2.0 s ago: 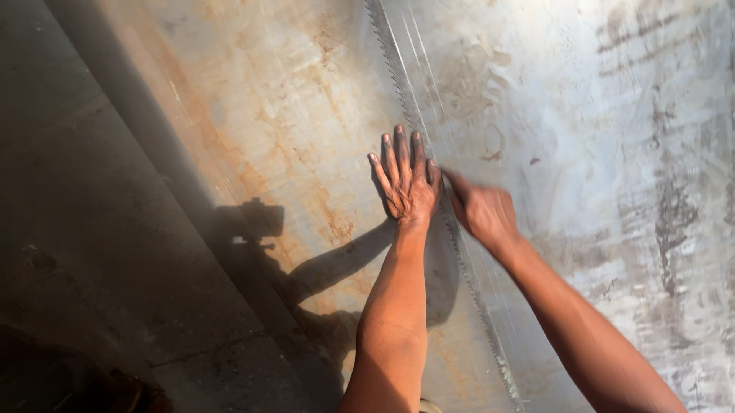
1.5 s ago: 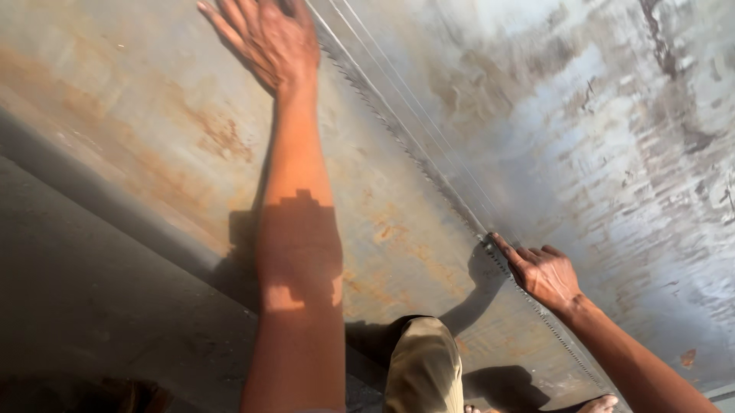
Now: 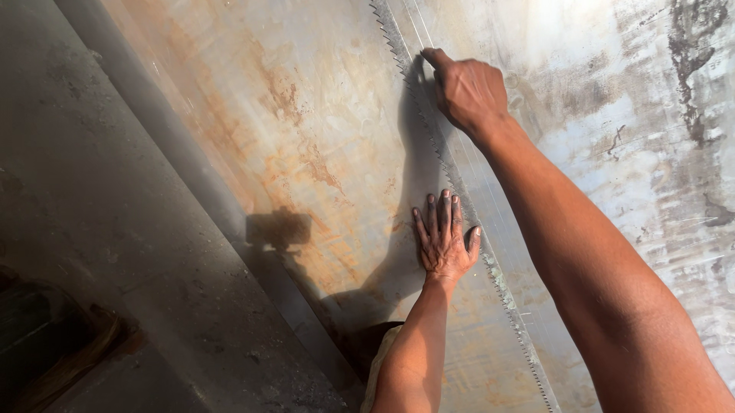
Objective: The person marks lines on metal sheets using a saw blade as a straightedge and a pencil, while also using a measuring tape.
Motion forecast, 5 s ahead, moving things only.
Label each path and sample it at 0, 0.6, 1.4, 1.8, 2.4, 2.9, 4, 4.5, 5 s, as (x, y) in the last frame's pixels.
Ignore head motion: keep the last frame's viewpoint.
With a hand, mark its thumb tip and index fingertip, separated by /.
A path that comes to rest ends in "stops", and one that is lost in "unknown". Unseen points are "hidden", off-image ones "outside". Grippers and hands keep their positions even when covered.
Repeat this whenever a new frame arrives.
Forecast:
long toothed saw blade: (450, 172) (495, 271) (508, 309) (516, 324) (519, 346) (522, 362) (445, 375) (455, 408) (394, 412)
small yellow marking pencil: (424, 53) (539, 361) (560, 390) (552, 397) outside outside outside outside outside
left hand: (476, 229)/(454, 197) (478, 225)/(456, 193) (525, 336)/(514, 313) (527, 331)/(518, 311) (528, 332)/(515, 308) (525, 327)/(510, 301) (431, 350)/(429, 332) (434, 359)/(439, 339) (375, 371)/(367, 345)
right hand: (434, 72)/(428, 57) (548, 384)/(542, 354) (569, 407)/(561, 386) outside/(556, 396) outside outside outside outside outside

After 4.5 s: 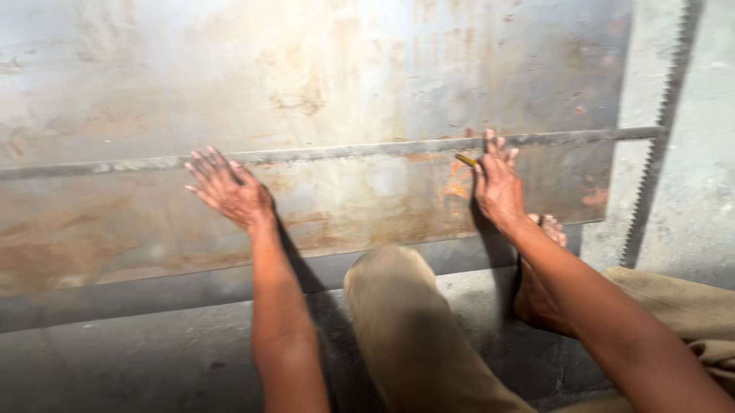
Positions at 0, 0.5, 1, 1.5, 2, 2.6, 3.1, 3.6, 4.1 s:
long toothed saw blade: (327, 153) (320, 232) (314, 234) (298, 241) (346, 233) (358, 231) (335, 231) (274, 129) (274, 129)
small yellow marking pencil: (466, 161) (459, 233) (462, 224) (477, 202) (472, 222) (469, 224) (469, 218) (337, 190) (247, 162)
left hand: (229, 155)/(201, 140) (255, 232)/(219, 230) (258, 231)/(215, 256) (254, 245)/(213, 261) (255, 234)/(217, 251) (252, 237)/(214, 251) (258, 234)/(221, 250) (331, 371)/(317, 369) outside
right hand: (478, 157)/(481, 159) (470, 239)/(472, 238) (472, 234)/(475, 230) (478, 213)/(485, 201) (465, 225)/(474, 211) (464, 224)/(472, 212) (466, 222)/(473, 209) (350, 200)/(347, 193) (253, 170)/(257, 160)

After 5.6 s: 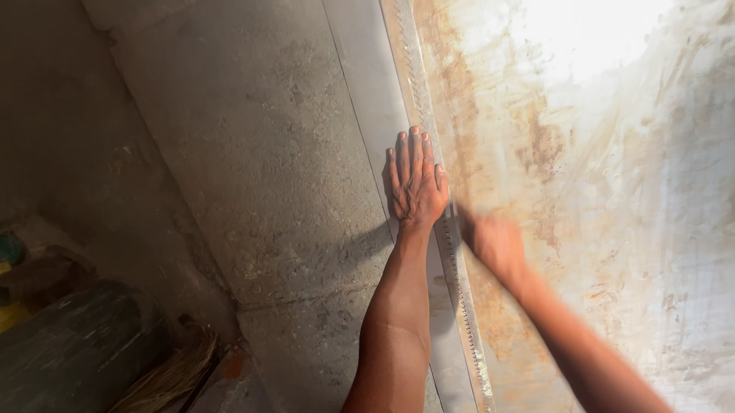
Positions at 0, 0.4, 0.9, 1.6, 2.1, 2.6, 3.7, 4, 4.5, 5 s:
long toothed saw blade: (448, 224) (451, 206) (433, 156) (445, 215) (453, 251) (479, 353) outside (473, 399) (472, 409) outside
small yellow marking pencil: (458, 205) (479, 182) outside (476, 241) (456, 217) (494, 389) (493, 410) outside outside outside
left hand: (440, 167)/(423, 134) (440, 167)/(424, 134) (442, 168)/(423, 135) (435, 165)/(420, 134) (433, 165)/(419, 135) (451, 224)/(438, 207) (477, 382)/(472, 372) (469, 366)/(465, 355) (480, 403)/(475, 371) (474, 401)/(472, 372)
right hand: (462, 216)/(458, 194) (490, 203)/(481, 180) outside (490, 259)/(480, 231) (469, 242)/(458, 214) outside/(499, 392) outside/(495, 411) outside outside outside

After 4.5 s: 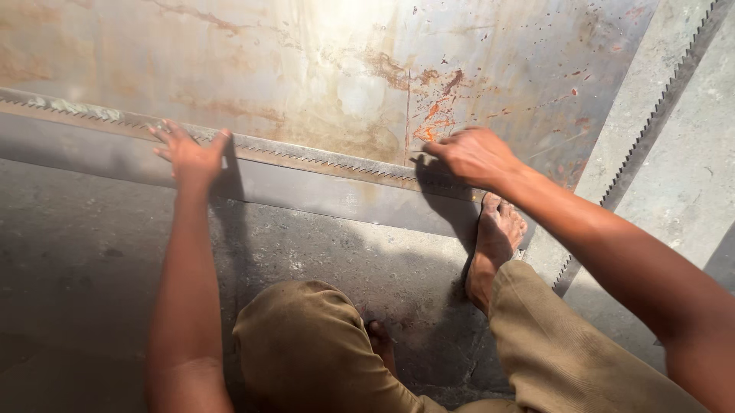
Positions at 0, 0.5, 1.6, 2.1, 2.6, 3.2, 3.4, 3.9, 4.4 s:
long toothed saw blade: (270, 150) (303, 160) (52, 107) (126, 114) (222, 143) (290, 160) (287, 165) (281, 156) (289, 161)
small yellow marking pencil: (424, 147) (604, 203) hidden hidden (538, 210) (542, 216) (542, 218) (540, 218) (537, 226)
left hand: (222, 133)/(156, 117) (236, 141)/(164, 123) (238, 128)/(165, 143) (242, 132)/(171, 142) (243, 137)/(173, 144) (234, 140)/(163, 145) (203, 130)/(160, 139) (224, 138)/(162, 142) (234, 141)/(160, 142)
right hand: (444, 155)/(430, 147) (613, 204)/(589, 192) unknown

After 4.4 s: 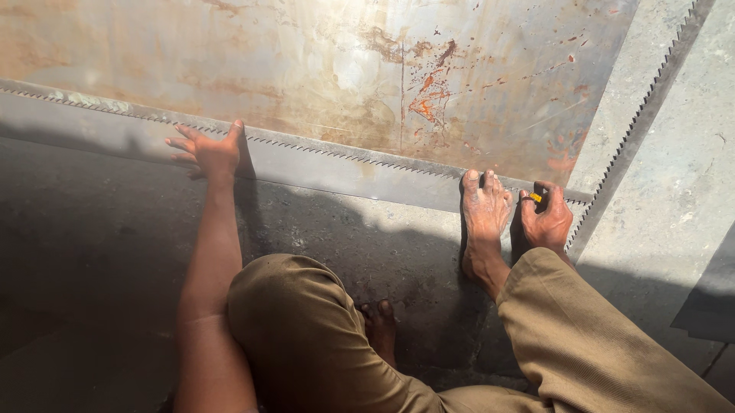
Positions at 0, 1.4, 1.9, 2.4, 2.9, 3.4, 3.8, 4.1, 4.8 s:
long toothed saw blade: (293, 141) (275, 125) (270, 134) (298, 145) (297, 146) (280, 139) (200, 146) (200, 146) outside
small yellow marking pencil: (535, 197) hidden hidden (535, 197) (535, 195) (537, 189) (310, 77) outside (153, 53)
left hand: (242, 125)/(175, 128) (246, 122)/(178, 128) (250, 127)/(183, 131) (238, 129)/(175, 132) (237, 128)/(173, 131) (233, 141)/(177, 144) (264, 322)/(271, 318) (138, 261)/(129, 266) outside

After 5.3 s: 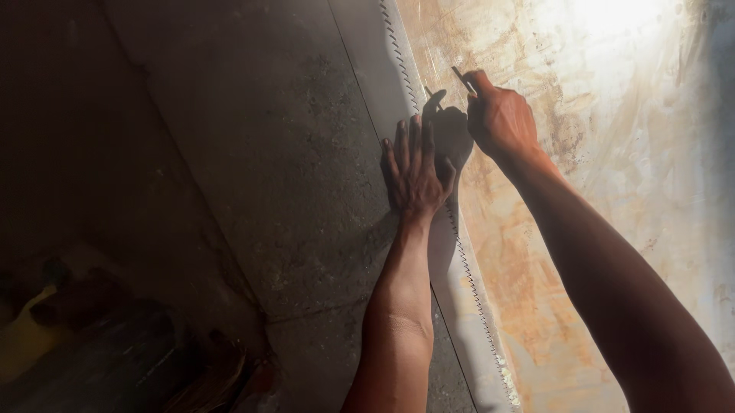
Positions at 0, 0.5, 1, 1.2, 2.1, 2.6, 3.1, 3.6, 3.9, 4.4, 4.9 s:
long toothed saw blade: (457, 224) (453, 208) (457, 212) (456, 208) (451, 203) (469, 265) (502, 371) outside outside outside outside
small yellow marking pencil: (463, 79) (410, 40) (467, 169) (424, 11) outside (516, 382) (520, 402) (518, 383) outside outside outside
left hand: (448, 160)/(426, 120) (438, 157)/(426, 120) (439, 161)/(427, 123) (437, 158)/(426, 121) (436, 158)/(423, 121) (433, 151)/(426, 120) (474, 265)/(461, 245) outside/(506, 396) outside/(504, 402) (501, 405)/(500, 394) outside/(492, 388)
right hand: (477, 104)/(469, 85) (413, 60)/(413, 48) (481, 186)/(468, 164) (437, 25)/(423, 12) outside (531, 406)/(514, 370) outside/(523, 401) (520, 405)/(519, 379) outside outside outside

